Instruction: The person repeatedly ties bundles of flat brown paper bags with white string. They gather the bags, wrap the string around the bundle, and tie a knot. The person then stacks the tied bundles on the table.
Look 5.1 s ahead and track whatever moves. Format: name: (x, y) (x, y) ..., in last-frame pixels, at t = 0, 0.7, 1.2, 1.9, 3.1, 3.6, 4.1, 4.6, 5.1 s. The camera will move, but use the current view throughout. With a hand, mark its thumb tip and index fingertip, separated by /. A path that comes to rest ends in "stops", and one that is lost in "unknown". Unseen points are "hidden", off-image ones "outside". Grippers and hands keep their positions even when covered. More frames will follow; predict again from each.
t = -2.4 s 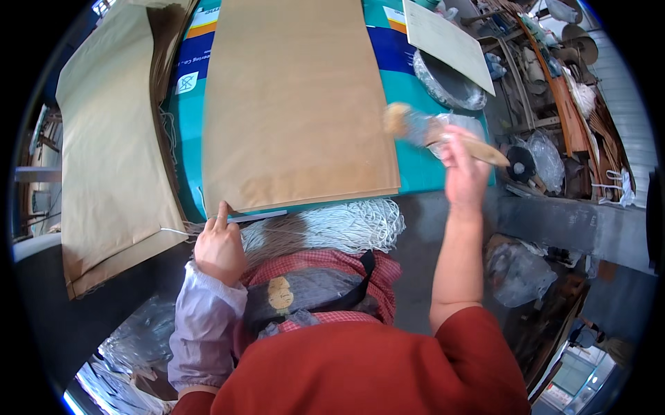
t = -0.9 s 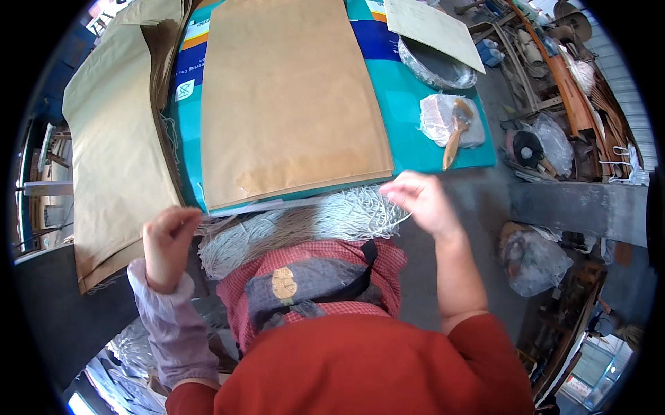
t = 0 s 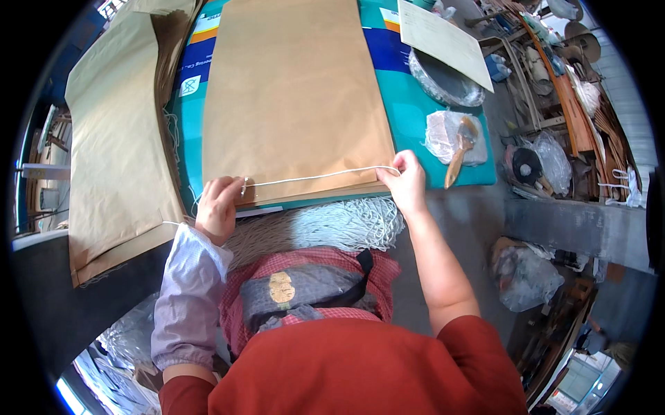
wooden-handled glue brush: (460, 150) (460, 150) (460, 150) (460, 150) (460, 150) (467, 159) (282, 174) (373, 159) (474, 137)
flat brown paper bag: (294, 88) (292, 87) (291, 90) (288, 88) (114, 144) stops
length of white string: (317, 176) hidden hidden (412, 190) (171, 228) stops
length of white string: hidden hidden hidden hidden hidden hidden (264, 241) (263, 253) (262, 267)
left hand: (229, 201)/(241, 180) (231, 184)/(224, 169) (254, 201)/(212, 170) (227, 199)/(195, 189) (128, 237)/(125, 233) (284, 206)/(286, 180) (247, 252)/(246, 244) (247, 234)/(243, 224) (240, 233)/(240, 228)
right hand: (379, 175)/(392, 165) (364, 160)/(369, 151) (376, 165)/(396, 150) (421, 177)/(415, 156) (338, 212)/(333, 210) (464, 158)/(467, 150) (271, 170)/(270, 174) (366, 152)/(376, 161) (488, 136)/(479, 129)

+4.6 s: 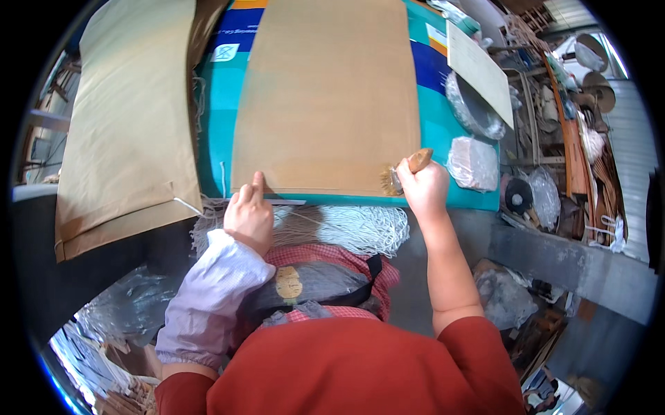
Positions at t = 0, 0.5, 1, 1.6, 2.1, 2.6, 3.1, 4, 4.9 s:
wooden-handled glue brush: (405, 170) (497, 170) (484, 181) stops
length of white string: (282, 245) (285, 262) (290, 284) (329, 217) (337, 168) (336, 169) (337, 170) (410, 184) (418, 217)
left hand: (260, 221)/(258, 210) (255, 219)/(255, 213) (257, 245)/(256, 245) (209, 208)/(213, 202) (248, 167)/(246, 164) (238, 167)/(237, 164) (248, 175)/(258, 159) (310, 205)/(304, 156) (252, 187)/(248, 192)
right hand: (400, 162)/(406, 172) (509, 172)/(502, 164) (351, 273)/(343, 272) (418, 225)/(412, 220) (411, 177)/(415, 178) (418, 179)/(424, 181) (399, 185)/(412, 177) (318, 195)/(331, 156) (426, 190)/(424, 180)

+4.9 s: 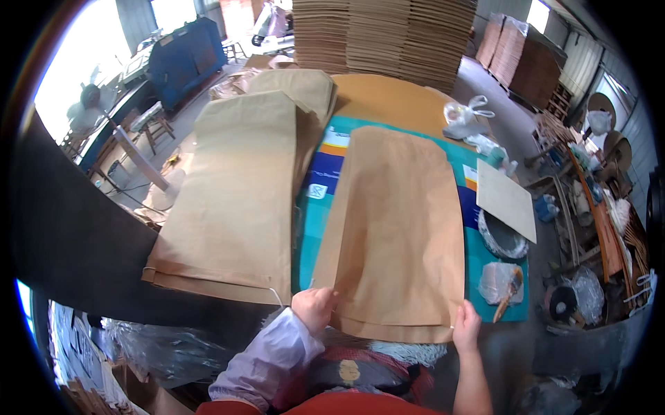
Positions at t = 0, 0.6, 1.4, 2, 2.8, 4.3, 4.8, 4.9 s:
wooden-handled glue brush: (509, 294) (509, 294) (510, 296) (528, 238) (379, 295) (509, 296) stops
flat brown paper bag: (400, 228) (230, 181) (242, 199) stops
length of white string: (452, 327) (282, 291) (281, 296) stops
length of white string: hidden hidden hidden hidden (351, 324) (335, 343) (393, 296) (390, 291)
left hand: (331, 294)/(327, 297) (152, 262)/(149, 267) (348, 328)/(357, 313) (312, 341)/(313, 338) (318, 323)/(320, 315) (331, 333)/(329, 335) (318, 282)/(319, 279) (326, 279)/(326, 275)
right hand: (461, 307)/(460, 299) (287, 268)/(288, 259) (508, 302)/(511, 293) (530, 231)/(532, 238) (374, 300)/(375, 291) (477, 318)/(479, 305) (457, 309)/(455, 306) (451, 302)/(451, 301)

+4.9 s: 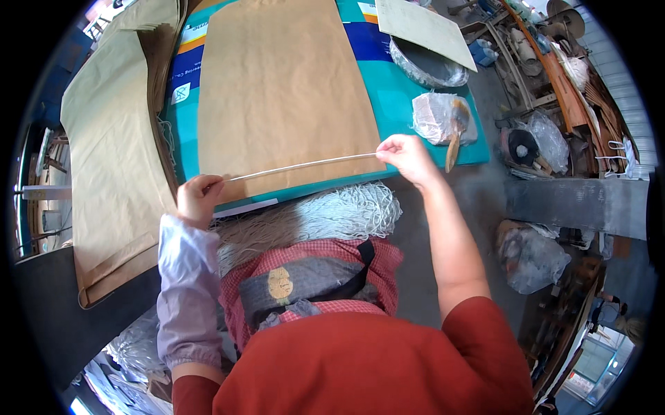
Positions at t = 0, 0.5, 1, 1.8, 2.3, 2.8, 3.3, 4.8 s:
flat brown paper bag: (283, 91) (285, 96) (282, 93) (283, 93) (286, 85) (299, 89) (131, 158) (116, 174)
length of white string: (299, 165) (302, 170) (298, 171) (380, 170) (393, 156) (391, 187) (248, 195) (180, 231)
bundle of white strings: (306, 218) (306, 218) (306, 218) (306, 218) (306, 218) (306, 218) (306, 218) (345, 214)
left hand: (220, 185)/(219, 180) (224, 188)/(223, 178) (232, 204)/(238, 184) (273, 204)/(239, 166) (228, 191)/(198, 179) (247, 183)/(242, 193) (113, 282)/(110, 277) (347, 190)/(337, 170)
right hand: (381, 155)/(381, 154) (377, 162)/(384, 152) (364, 168)/(365, 159) (317, 182)/(337, 147) (387, 152)/(394, 129) (398, 166)/(391, 160) (266, 191)/(264, 178) (371, 257)/(375, 240)

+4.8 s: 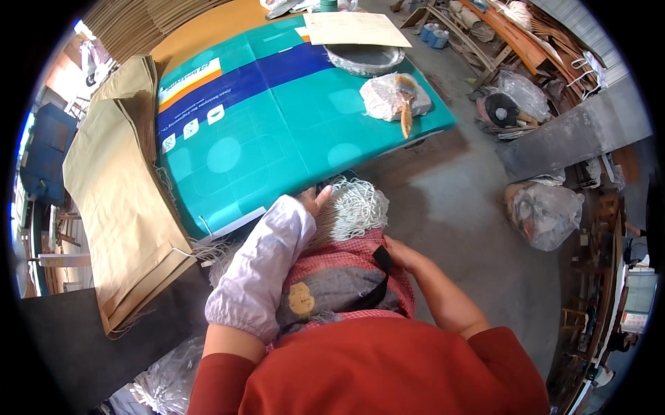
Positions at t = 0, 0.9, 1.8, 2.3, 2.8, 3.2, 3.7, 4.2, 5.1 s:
bundle of white strings: (338, 216) (331, 202) (130, 372) (144, 389) (160, 403) outside outside (162, 382) (171, 350)
left hand: (329, 190)/(317, 176) (359, 237)/(349, 176) unknown
right hand: (368, 244)/(372, 232) (341, 270)/(318, 200) (296, 227)/(281, 221) (264, 242)/(256, 230) (254, 251)/(246, 250) (260, 268)/(260, 264) (190, 335)/(195, 324) (168, 388)/(168, 379) (201, 275)/(195, 275)

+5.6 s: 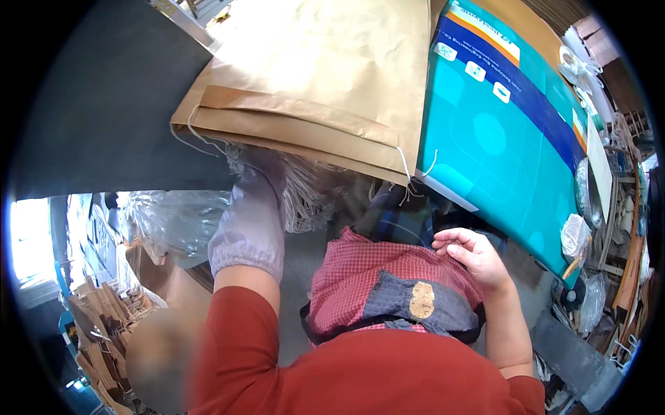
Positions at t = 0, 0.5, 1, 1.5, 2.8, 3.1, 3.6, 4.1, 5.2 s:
left hand: (274, 126)/(276, 122) (253, 185)/(252, 179) (333, 214)/(332, 200) unknown

